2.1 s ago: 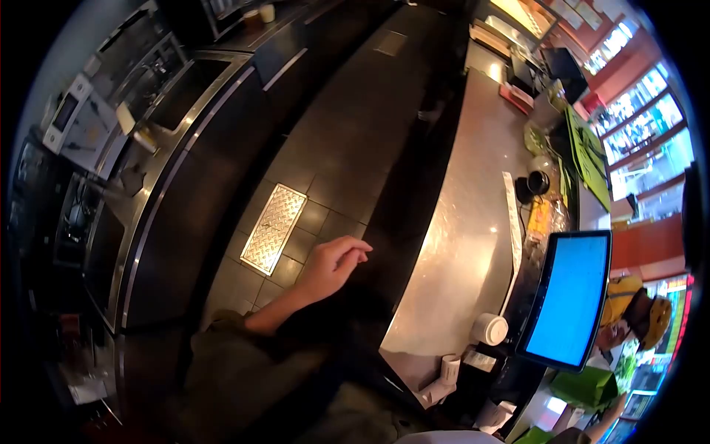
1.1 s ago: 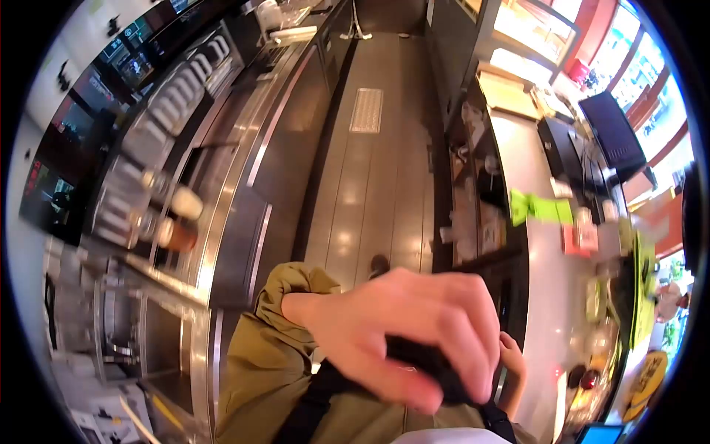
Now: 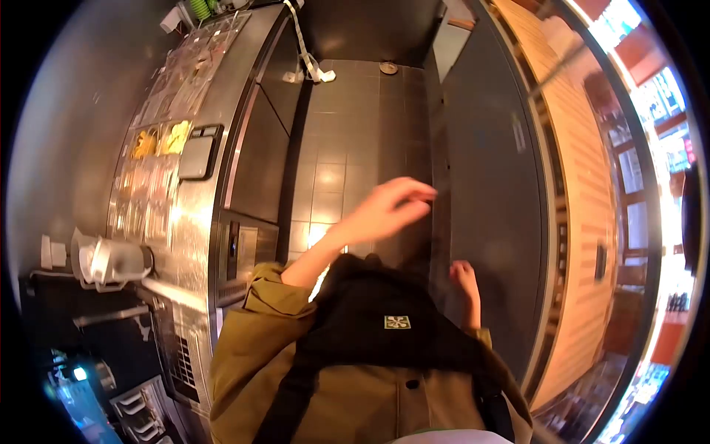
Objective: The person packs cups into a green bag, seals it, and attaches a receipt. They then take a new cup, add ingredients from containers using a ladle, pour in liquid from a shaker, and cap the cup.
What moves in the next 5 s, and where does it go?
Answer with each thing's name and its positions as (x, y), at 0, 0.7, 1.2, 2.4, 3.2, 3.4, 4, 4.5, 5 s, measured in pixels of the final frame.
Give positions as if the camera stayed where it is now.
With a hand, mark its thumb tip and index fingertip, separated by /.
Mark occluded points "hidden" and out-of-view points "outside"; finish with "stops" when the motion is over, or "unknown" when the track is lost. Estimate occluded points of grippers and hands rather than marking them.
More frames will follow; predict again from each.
long label backing strip: (302, 44) (302, 44) (297, 41) (363, 26) (357, 7) (358, 7) (360, 4) (360, 1) outside
left hand: (422, 208)/(432, 195) (299, 12)/(297, 16) (315, 3)/(312, 7) outside outside outside outside outside outside
right hand: (455, 263)/(451, 265) (431, 37)/(428, 40) outside outside outside outside outside outside outside

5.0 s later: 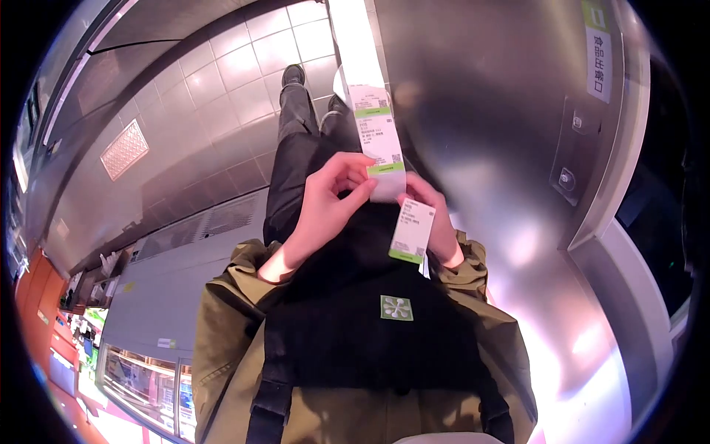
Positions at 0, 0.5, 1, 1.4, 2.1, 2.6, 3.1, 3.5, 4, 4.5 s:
long label backing strip: (362, 61) (362, 60) (351, 58) outside stops
white and green order sticker: (412, 231) (396, 217) (415, 204) (653, 183) hidden hidden hidden hidden hidden hidden
white and green order sticker: (380, 145) (378, 148) (336, 108) hidden hidden hidden hidden hidden hidden hidden
left hand: (373, 184)/(371, 162) (368, 178)/(373, 167) (311, 111)/(309, 101) unknown
right hand: (393, 199)/(385, 186) (383, 187)/(380, 178) (403, 185)/(395, 169) unknown

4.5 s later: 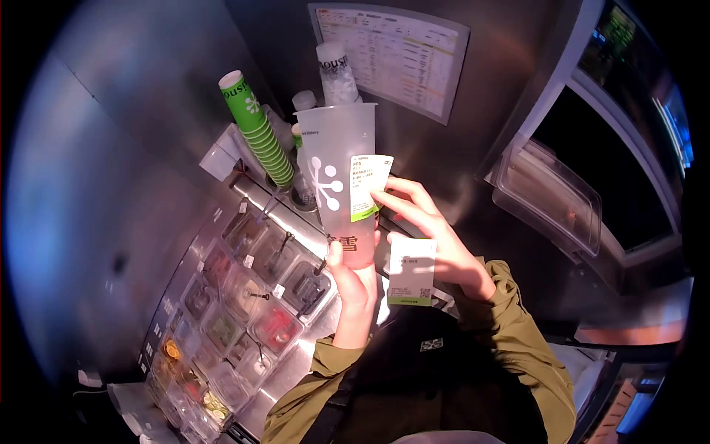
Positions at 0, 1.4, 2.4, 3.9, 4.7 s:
white and green order sticker: (412, 272) outside (154, 443) outside outside
translucent plastic cup: (341, 180) outside stops
left hand: (331, 241)/(346, 213) outside outside outside outside
right hand: (388, 246)/(374, 193) outside (149, 443)/(146, 436) outside outside

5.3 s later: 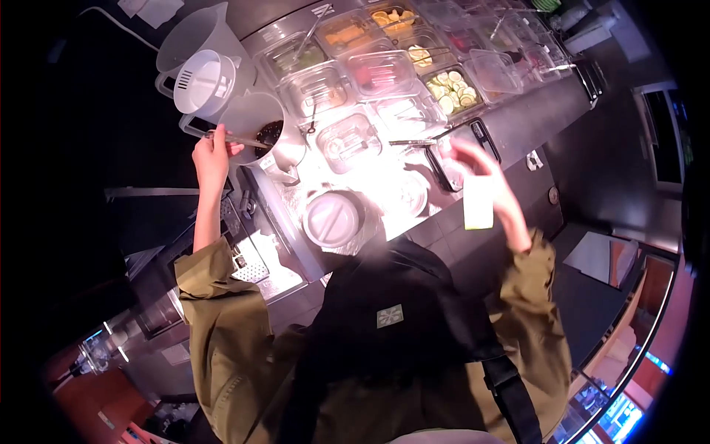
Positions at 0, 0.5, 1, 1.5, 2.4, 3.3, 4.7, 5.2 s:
white and green order sticker: (478, 203) (417, 219) (377, 180) (362, 169) (360, 170) (354, 168) (341, 162) (394, 179)
translucent plastic cup: (404, 195) (391, 197) (343, 144) (320, 136) (315, 138) (316, 118) (304, 123) (373, 129)
long metal ladle: (244, 140) (230, 145) (209, 154) (197, 166) (199, 161) (259, 145) (227, 158) (238, 161)
left hand: (221, 123)/(230, 135) (184, 135)/(200, 142) (152, 183)/(170, 176) (138, 209)/(157, 199) (132, 209)/(151, 198) (180, 253)/(194, 224) (133, 278)/(151, 249) (212, 189)/(213, 180)
right hand: (447, 188)/(439, 146) (409, 197)/(399, 176) (362, 163)/(356, 130) (339, 150)/(333, 124) (342, 160)/(335, 124) (332, 144)/(326, 110) (321, 149)/(315, 100) (372, 165)/(372, 122)

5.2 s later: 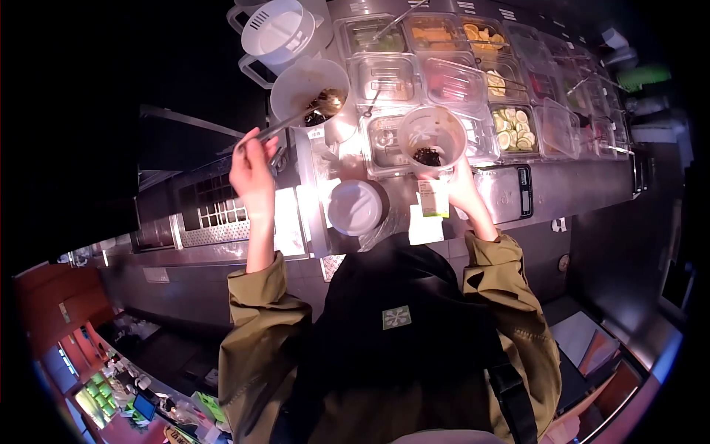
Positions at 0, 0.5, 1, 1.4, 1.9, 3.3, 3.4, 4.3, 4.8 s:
white and green order sticker: (433, 198) (469, 219) (479, 237) (259, 307) (152, 321) (81, 307) (81, 311) (90, 338) (109, 355)
translucent plastic cup: (433, 142) (455, 159) (454, 175) (222, 286) (139, 328) hidden hidden hidden hidden
round white pitcher lid: (355, 208) (374, 213) (307, 87) (195, 253) hidden hidden hidden hidden hidden
left hand: (252, 141)/(256, 132) (363, 218)/(359, 211) (310, 82)/(309, 76) (205, 316)/(199, 302) (144, 331)/(140, 329) (82, 308)/(82, 306) (83, 312)/(83, 310) (97, 340)/(98, 340) (116, 366)/(118, 369)
right hand: (418, 176)/(433, 133) (447, 206)/(447, 164) (452, 228)/(450, 185) (239, 303)/(221, 277) (149, 323)/(144, 313) (78, 302)/(79, 302) (80, 309)/(80, 309) (89, 337)/(89, 338) (109, 354)/(109, 355)

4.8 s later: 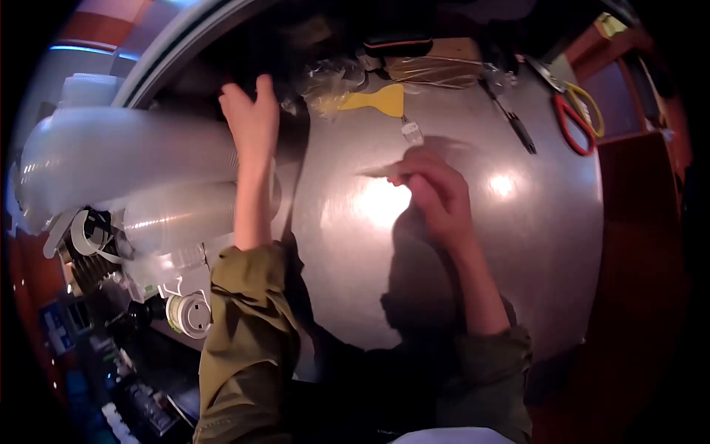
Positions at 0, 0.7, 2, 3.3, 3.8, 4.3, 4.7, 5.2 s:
white and green order sticker: (379, 171) (369, 151) (393, 146) (184, 442) outside outside outside outside
left hand: (263, 79)/(239, 78) (158, 119)/(147, 115) (191, 92)/(174, 91) outside outside outside stops
right hand: (408, 176)/(396, 169) (408, 170)/(396, 142) (423, 179)/(416, 153) outside/(195, 443) outside outside stops

